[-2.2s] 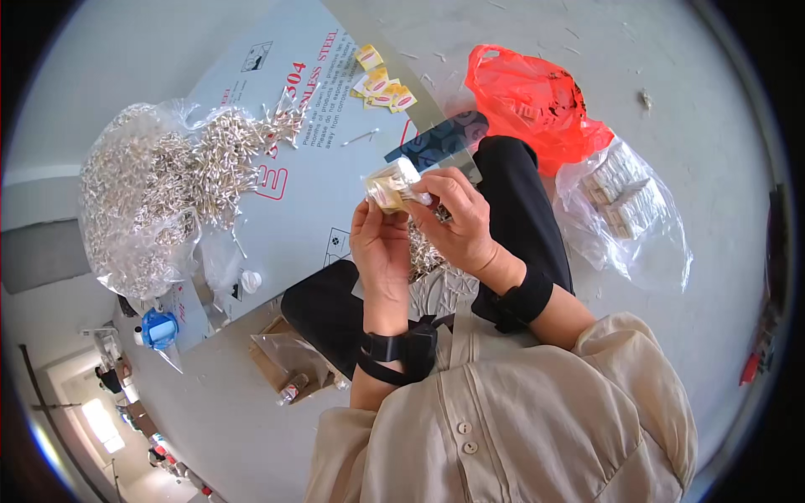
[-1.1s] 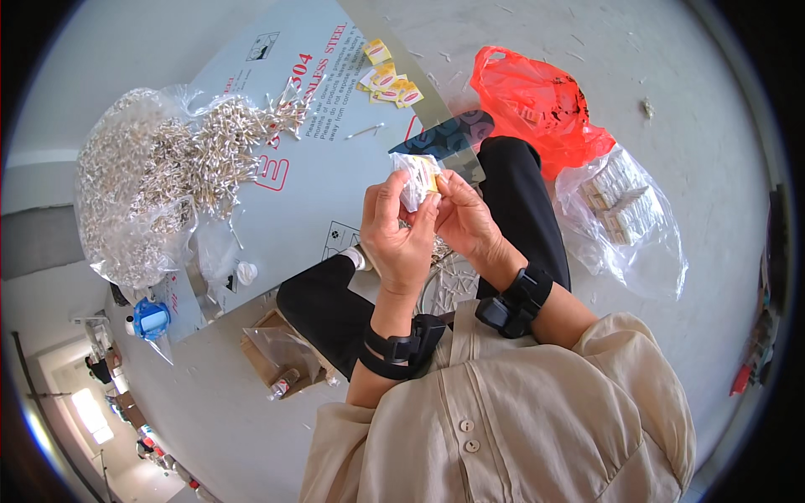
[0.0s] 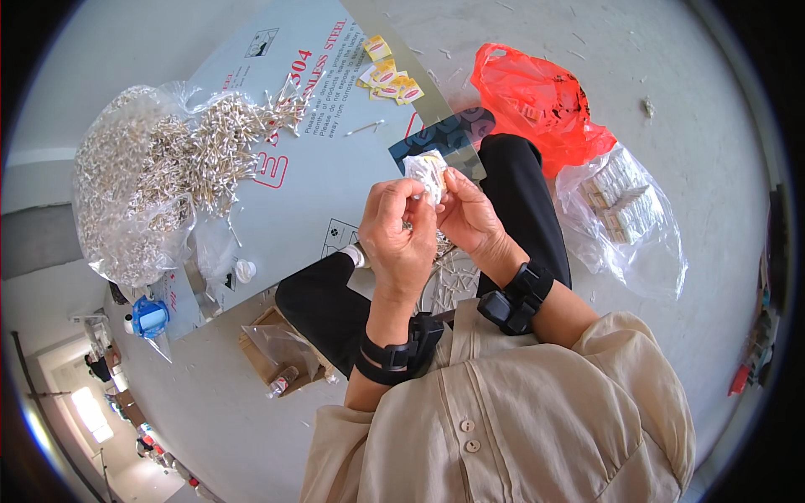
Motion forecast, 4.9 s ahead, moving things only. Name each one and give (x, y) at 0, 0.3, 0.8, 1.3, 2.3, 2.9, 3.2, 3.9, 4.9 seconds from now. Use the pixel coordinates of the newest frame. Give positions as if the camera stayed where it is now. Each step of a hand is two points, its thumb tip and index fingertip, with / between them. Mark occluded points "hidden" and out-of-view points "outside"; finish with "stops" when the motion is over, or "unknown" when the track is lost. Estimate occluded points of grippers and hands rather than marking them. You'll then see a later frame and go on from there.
small clear packet of cotton swabs with yellow label: (426, 175) (425, 174) (423, 171) (409, 170) (380, 202) (384, 192) (386, 190) (414, 174) (388, 190)
left hand: (424, 198)/(417, 187) (408, 193)/(412, 184) (410, 194)/(408, 184) (380, 192)/(380, 191) (361, 206)/(363, 195) (354, 207)/(359, 193) (363, 207)/(366, 189) (386, 193)/(381, 186) (365, 198)/(364, 195)
right hand: (445, 168)/(441, 171) (449, 168)/(440, 166) (449, 165)/(447, 171) (432, 177)/(440, 167) (400, 223)/(414, 209) (408, 213)/(428, 196) (410, 209)/(429, 194) (445, 172)/(445, 169) (415, 213)/(430, 197)

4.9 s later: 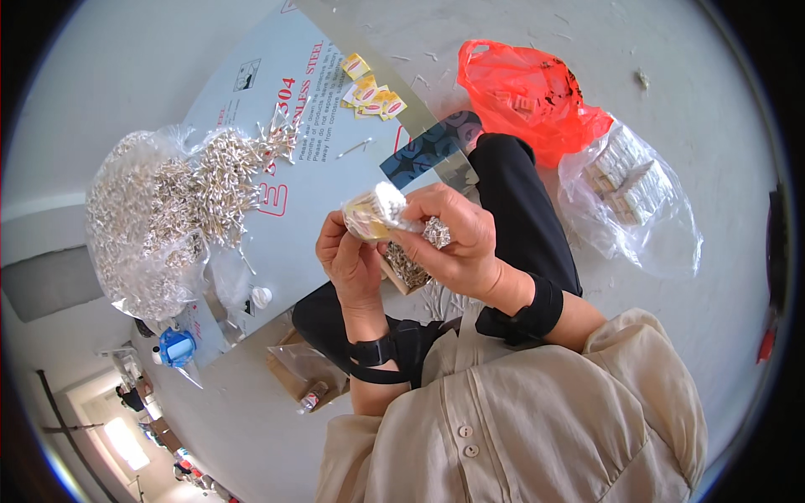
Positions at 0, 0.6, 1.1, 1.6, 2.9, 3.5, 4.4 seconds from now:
small clear packet of cotton swabs with yellow label: (375, 213) (366, 232) (363, 239) (362, 240) (409, 190) (401, 193) (373, 231)
left hand: (356, 221)/(356, 219) (352, 234)/(353, 228) (351, 234)/(356, 236) (354, 237)/(353, 227) (388, 211)/(380, 204) (374, 212)/(375, 213) (352, 227)/(366, 225)
right hand: (400, 233)/(411, 216) (389, 255)/(397, 241) (388, 258)/(395, 250) (392, 259)/(391, 254) (441, 182)/(437, 180) (436, 182)/(436, 176) (398, 250)/(407, 240)

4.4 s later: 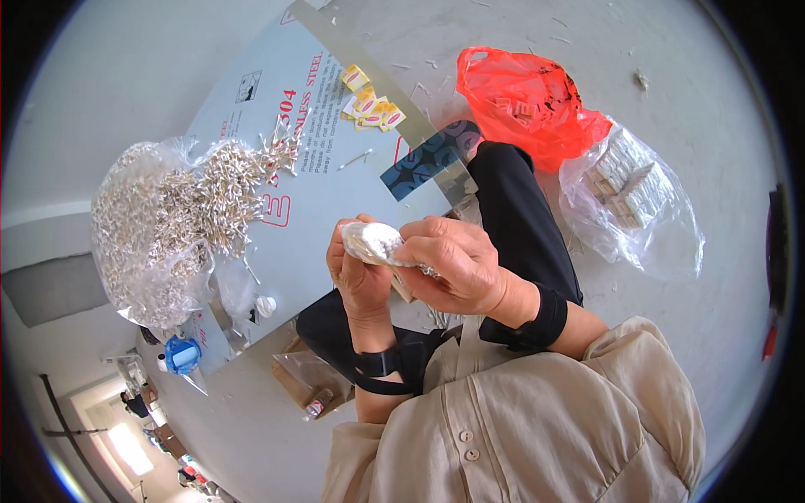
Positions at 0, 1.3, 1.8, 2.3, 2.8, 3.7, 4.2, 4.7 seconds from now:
small clear packet of cotton swabs with yellow label: (372, 243) (372, 255) (406, 202) (422, 193) (422, 198) (420, 201) (406, 246) (395, 225)
left hand: (352, 238)/(366, 236) (342, 244)/(360, 235) (339, 226)/(344, 228) (332, 231)/(333, 237) (332, 235)/(333, 240) (336, 228)/(330, 224) (383, 250)/(384, 238) (382, 224)/(382, 226)
right hand: (396, 262)/(404, 253) (390, 274)/(391, 239) (434, 205)/(420, 189) (449, 196)/(436, 184) (450, 200)/(432, 184) (443, 202)/(430, 199) (425, 231)/(420, 241) (415, 211)/(418, 203)

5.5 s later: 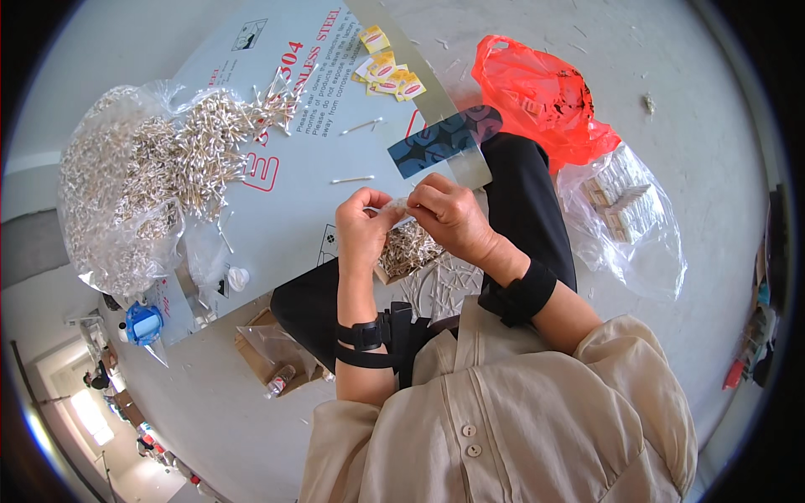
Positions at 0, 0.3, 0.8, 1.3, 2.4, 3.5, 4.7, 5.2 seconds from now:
small clear packet of cotton swabs with yellow label: (398, 207) (400, 207) (396, 203) (407, 205) (384, 231) (434, 211) (436, 211) (425, 207)
wooden cotton swab: hidden hidden hidden hidden hidden hidden (296, 174) (410, 221)
left hand: (404, 206)/(392, 205) (398, 204)/(391, 203) (365, 196)/(370, 222) (381, 214)/(385, 239) (377, 211)/(383, 200) (341, 172)/(340, 182) (295, 190)/(296, 189) (381, 236)/(387, 225)
right hand: (417, 210)/(417, 205) (419, 209)/(419, 206) (417, 208)/(420, 204) (398, 253)/(392, 234) (380, 254)/(375, 196) (446, 178)/(433, 193) (442, 173)/(419, 189) (437, 173)/(417, 188)

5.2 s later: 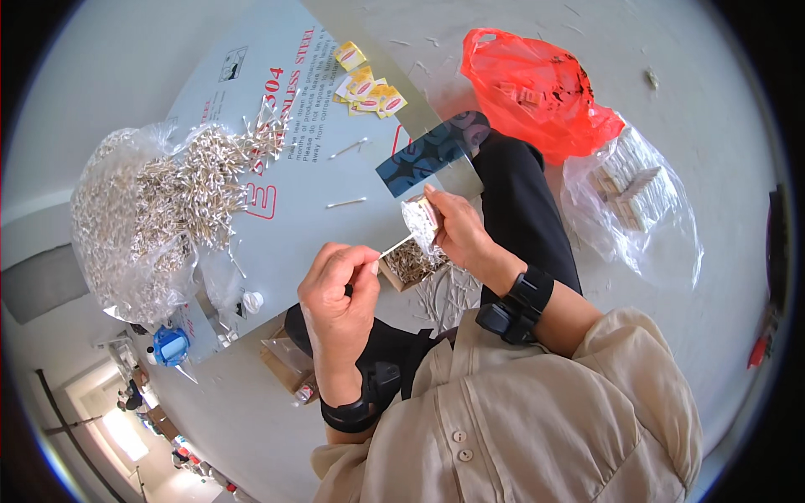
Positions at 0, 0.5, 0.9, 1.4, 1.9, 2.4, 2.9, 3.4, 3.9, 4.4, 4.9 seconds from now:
small clear packet of cotton swabs with yellow label: (420, 221) (421, 223) (421, 223) (420, 223) (420, 224) (420, 224) (418, 226) (421, 228) (426, 242) (398, 218) (397, 212)
left hand: (367, 264)/(370, 255) (364, 261)/(368, 251) (373, 253)/(375, 244) (380, 256)/(385, 245) (382, 257)/(386, 241) (398, 247)/(405, 238) (403, 232)/(403, 227) (415, 232)/(398, 215) (414, 251)/(416, 232) (387, 222)/(379, 225) (404, 221)/(392, 202)
right hand: (429, 186)/(410, 203) (428, 186)/(413, 202) (428, 187)/(414, 203) (427, 186)/(413, 203) (429, 186)/(416, 203) (427, 188)/(414, 205) (426, 186)/(413, 203) (423, 187)/(412, 207) (407, 209)/(411, 233) (419, 198)/(410, 187) (408, 213)/(400, 202)

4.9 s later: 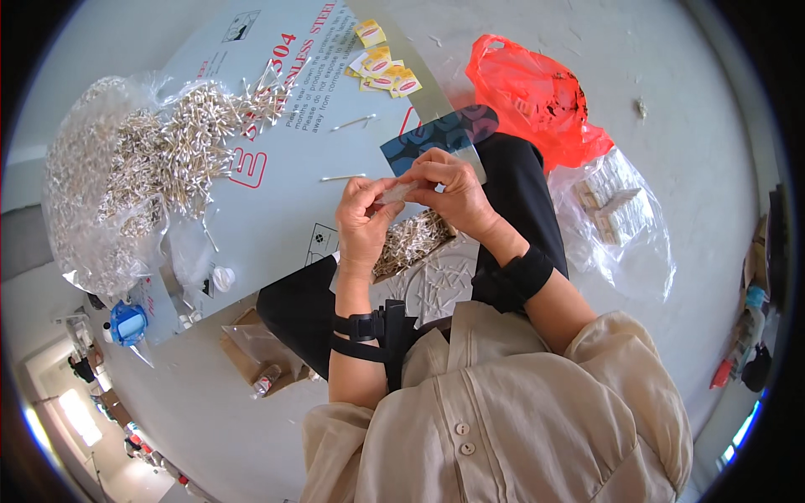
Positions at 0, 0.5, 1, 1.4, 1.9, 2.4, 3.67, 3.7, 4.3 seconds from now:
small clear packet of cotton swabs with yellow label: (398, 192) (399, 198) (399, 191) (393, 189) (397, 223) (393, 244) (392, 202) stops
left hand: (403, 203)/(394, 182) (402, 195)/(397, 189) (389, 199)/(390, 195) (359, 188)/(359, 196) unknown
right hand: (409, 195)/(404, 182) (408, 194)/(409, 187) (410, 192)/(412, 186) (414, 159)/(415, 159) (368, 236)/(370, 189) (377, 252)/(369, 213) (405, 202)/(398, 180) (406, 201)/(400, 182) (404, 194)/(408, 188)

